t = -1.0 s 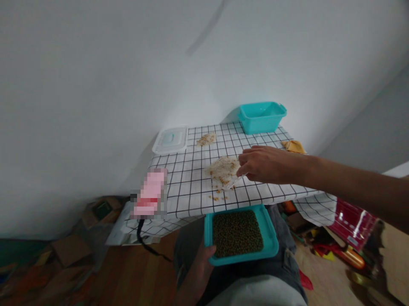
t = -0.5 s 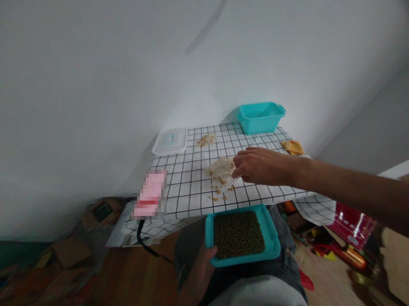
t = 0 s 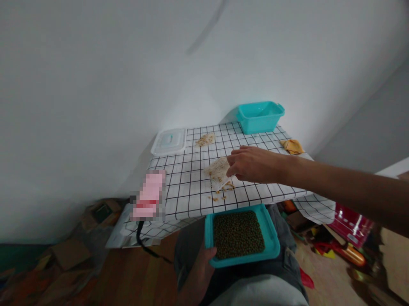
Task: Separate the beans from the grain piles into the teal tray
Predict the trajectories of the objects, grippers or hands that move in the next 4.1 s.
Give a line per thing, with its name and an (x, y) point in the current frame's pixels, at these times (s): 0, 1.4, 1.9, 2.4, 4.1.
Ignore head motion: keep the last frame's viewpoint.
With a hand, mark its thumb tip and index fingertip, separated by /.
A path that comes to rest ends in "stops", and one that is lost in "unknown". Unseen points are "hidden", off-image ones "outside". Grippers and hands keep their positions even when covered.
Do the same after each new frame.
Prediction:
teal tray with beans: (242, 235) (235, 233) (234, 233) (237, 233) (240, 230)
white slotted plastic divider: (224, 181) (215, 189) (235, 191) (234, 185) (245, 198)
left hand: (216, 253)/(217, 249) (210, 244)/(214, 239) (210, 241)/(214, 245) (212, 241)/(216, 246) (216, 237)/(223, 231)
right hand: (237, 173)/(231, 178) (229, 188)/(229, 190) (250, 191)/(249, 193) (246, 184)/(248, 185) (255, 198)/(250, 198)

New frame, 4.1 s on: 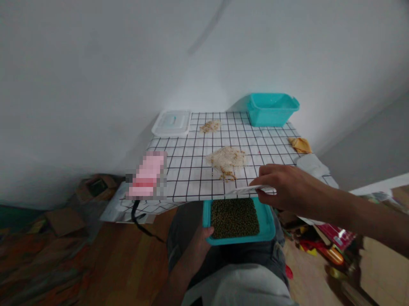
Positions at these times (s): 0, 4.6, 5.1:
white slotted plastic divider: (249, 190) (273, 174) (271, 177)
right hand: (260, 191)/(254, 191) (271, 186)/(271, 182) (270, 189)/(268, 183)

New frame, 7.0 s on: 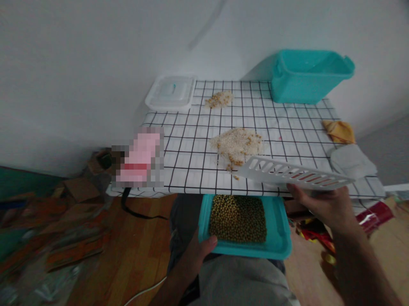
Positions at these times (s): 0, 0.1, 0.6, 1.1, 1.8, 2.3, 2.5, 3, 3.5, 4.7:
white slotted plastic divider: (293, 174) (293, 175) (293, 184) (312, 177) (298, 174) (295, 181) (291, 181) (298, 176) (270, 158) (296, 173)
right hand: (290, 189)/(289, 182) (290, 190)/(289, 183) (291, 200)/(291, 192) (304, 195)/(307, 193) (297, 189)/(299, 183) (296, 199)/(298, 193) (293, 198)/(293, 191) (293, 195)/(295, 190) (275, 178)/(273, 170) (293, 191)/(293, 186)

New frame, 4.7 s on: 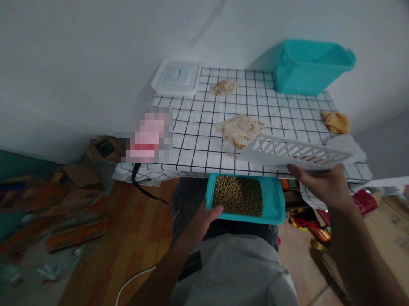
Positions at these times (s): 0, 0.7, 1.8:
white slotted plastic divider: (294, 154) (289, 157) (259, 120)
right hand: (290, 170)/(290, 165) (286, 172)/(286, 167) (265, 135)/(260, 126)

